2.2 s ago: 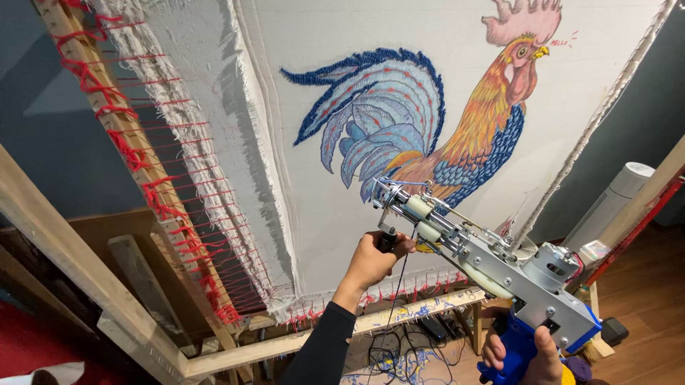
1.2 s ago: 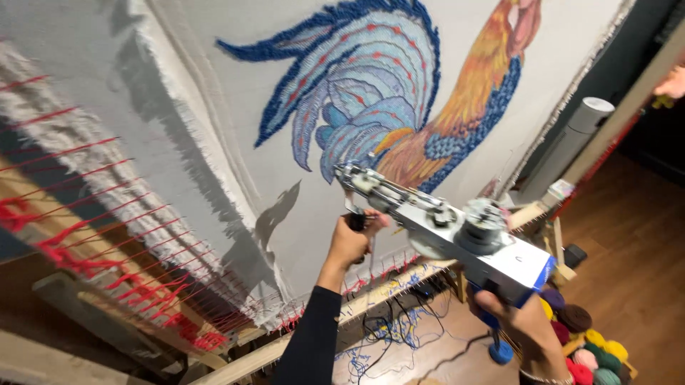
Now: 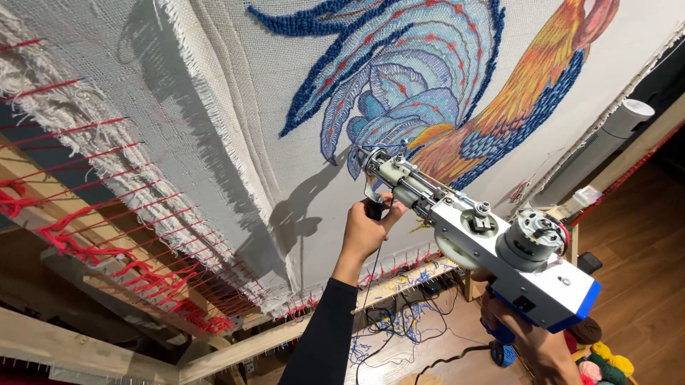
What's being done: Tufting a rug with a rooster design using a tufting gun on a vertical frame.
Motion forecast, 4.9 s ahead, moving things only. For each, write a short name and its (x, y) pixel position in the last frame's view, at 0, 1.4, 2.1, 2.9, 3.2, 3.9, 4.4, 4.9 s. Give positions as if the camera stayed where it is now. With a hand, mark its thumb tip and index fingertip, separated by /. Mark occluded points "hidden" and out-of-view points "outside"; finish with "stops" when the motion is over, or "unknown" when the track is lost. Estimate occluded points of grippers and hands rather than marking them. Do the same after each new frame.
silver and blue tufting gun: (484, 246) (487, 249) (489, 251) (487, 249) (488, 249) (486, 247) (457, 232) (442, 222)
left hand: (401, 207)/(395, 200) (403, 208)/(395, 204) (405, 209)/(397, 205) (404, 208)/(396, 203) (405, 208)/(396, 205) (403, 208)/(395, 205) (389, 192)/(385, 194) (379, 183)/(370, 198)
right hand: (499, 309)/(503, 296) (490, 305)/(481, 282) (494, 309)/(480, 282) (496, 309)/(481, 280) (496, 307)/(482, 281) (493, 308)/(479, 281) (461, 286)/(456, 268) (449, 279)/(449, 271)

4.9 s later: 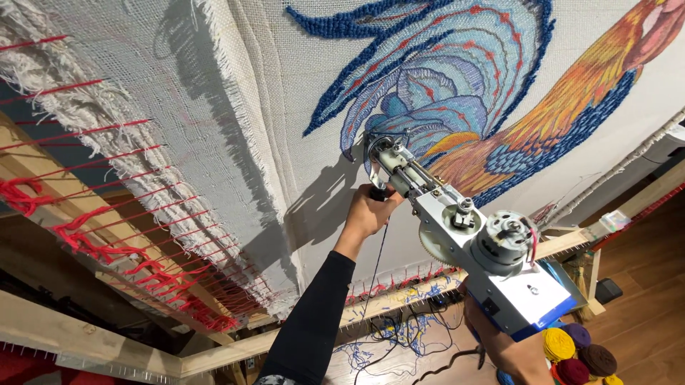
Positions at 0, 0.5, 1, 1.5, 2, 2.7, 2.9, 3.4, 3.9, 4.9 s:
silver and blue tufting gun: (467, 241) (445, 229) (444, 229) (458, 235) (456, 232) (467, 242) (469, 241) (462, 241) (469, 235) (463, 245)
left hand: (403, 193)/(391, 208) (387, 185)/(389, 192) (384, 184)/(387, 192) (402, 187)/(390, 202) (401, 185)/(389, 204) (405, 186)/(391, 200) (397, 188)/(390, 188) (384, 188)/(376, 184) (381, 188)/(362, 188) (352, 180)/(328, 171)
right hand: (470, 302)/(470, 293) (475, 298)/(477, 279) (475, 295)/(477, 278) (470, 319)/(481, 293) (497, 320)/(492, 294) (464, 311)/(460, 287) (455, 310)/(450, 288) (442, 316)/(427, 299) (457, 308)/(432, 292) (452, 309)/(442, 303)

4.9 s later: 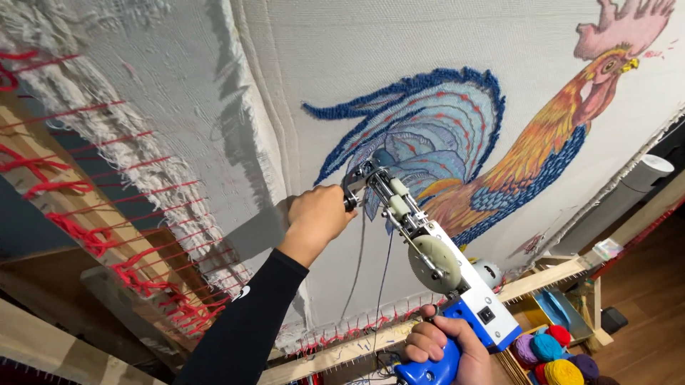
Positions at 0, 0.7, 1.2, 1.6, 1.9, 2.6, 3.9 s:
silver and blue tufting gun: (447, 265) (420, 264) (411, 269) (405, 269) (404, 271) (406, 269) (512, 313)
left hand: (355, 214)/(335, 208) (330, 196)/(330, 197) (332, 188)/(332, 190) (331, 189)/(330, 191) (330, 189)/(331, 191) (333, 188)/(332, 188) (436, 270)/(429, 249)
right hand: (441, 319)/(432, 314) (428, 316)/(417, 310) (423, 312)/(415, 306) (413, 315)/(403, 304) (414, 316)/(405, 306) (411, 307)/(402, 298) outside

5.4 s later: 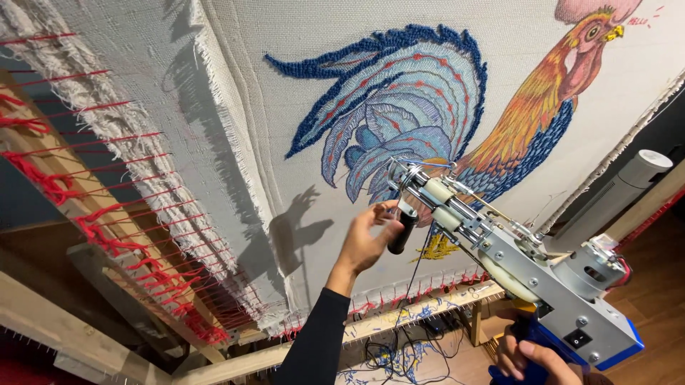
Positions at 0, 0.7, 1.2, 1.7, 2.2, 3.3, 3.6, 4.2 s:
silver and blue tufting gun: (516, 267) (498, 264) (486, 260) (475, 251) (475, 252) (429, 239) (423, 244) (430, 245)
left hand: (400, 225)/(399, 204) (411, 235)/(407, 239) (408, 236)/(402, 238) (405, 233)/(399, 231) (403, 232)/(397, 228) (382, 207)/(373, 218) (373, 210)/(371, 217) (384, 202)/(376, 214)
right hand: (529, 349)/(506, 318) (511, 330)/(495, 315) (497, 323)/(489, 308) (485, 313)/(478, 306) (485, 315)/(476, 300) (436, 303)/(432, 291) (425, 302)/(423, 297) (433, 303)/(430, 292)

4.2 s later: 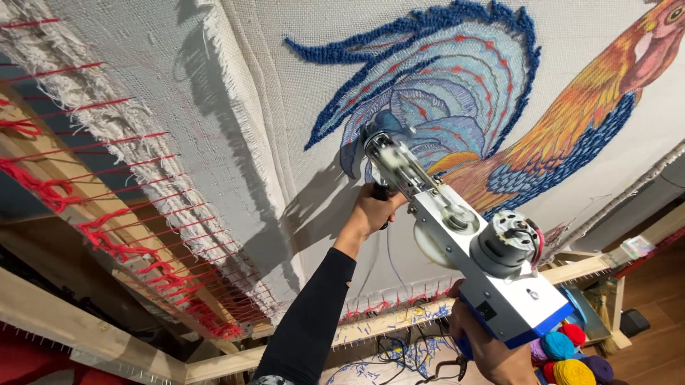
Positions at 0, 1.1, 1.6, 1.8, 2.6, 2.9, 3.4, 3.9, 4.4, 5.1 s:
silver and blue tufting gun: (460, 244) (544, 273) (516, 260) (514, 260) (466, 237) (461, 238) (466, 242) (538, 275) (522, 270) (482, 248)
left hand: (411, 193)/(402, 206) (452, 232)/(450, 227) (431, 233)/(428, 235) (427, 231)/(424, 234) (409, 205)/(406, 209) (402, 204)/(395, 207) (404, 205)/(401, 203) (442, 225)/(447, 229) (438, 236)/(437, 238) (420, 214)/(413, 218)
right hand: (461, 306)/(457, 294) (548, 354)/(530, 309) (525, 333)/(510, 295) (522, 331)/(506, 292) (468, 304)/(463, 294) (457, 306)/(456, 293) (465, 312)/(460, 295) (544, 358)/(523, 311) (530, 348)/(515, 317) (488, 323)/(480, 298)

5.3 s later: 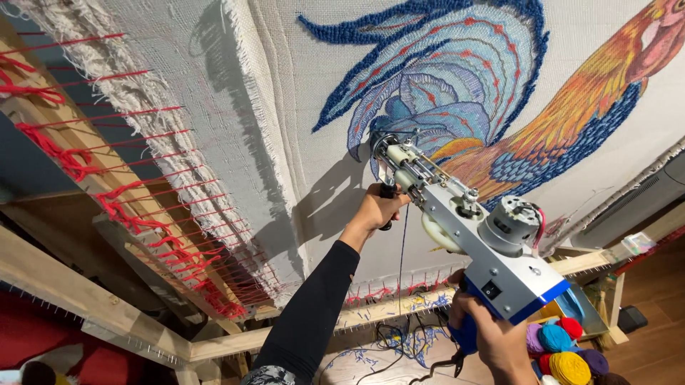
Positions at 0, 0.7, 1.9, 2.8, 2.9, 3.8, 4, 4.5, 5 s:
silver and blue tufting gun: (464, 230) (484, 241) (562, 262) (557, 264) (558, 263) (554, 266) (557, 264) (553, 265) (551, 265)
left hand: (411, 196)/(402, 202) (419, 206)/(405, 210) (392, 148)/(386, 145) (389, 163)/(380, 156) (385, 154)/(379, 146) (389, 149)/(387, 143) (388, 148)/(386, 146) (397, 156)/(389, 147) (396, 195)/(387, 191)
right hand: (464, 298)/(459, 282) (488, 313)/(482, 308) (561, 348)/(543, 300) (563, 346)/(557, 311) (564, 347)/(558, 313) (558, 352)/(536, 303) (562, 350)/(542, 307) (555, 348)/(536, 305) (554, 354)/(535, 307)

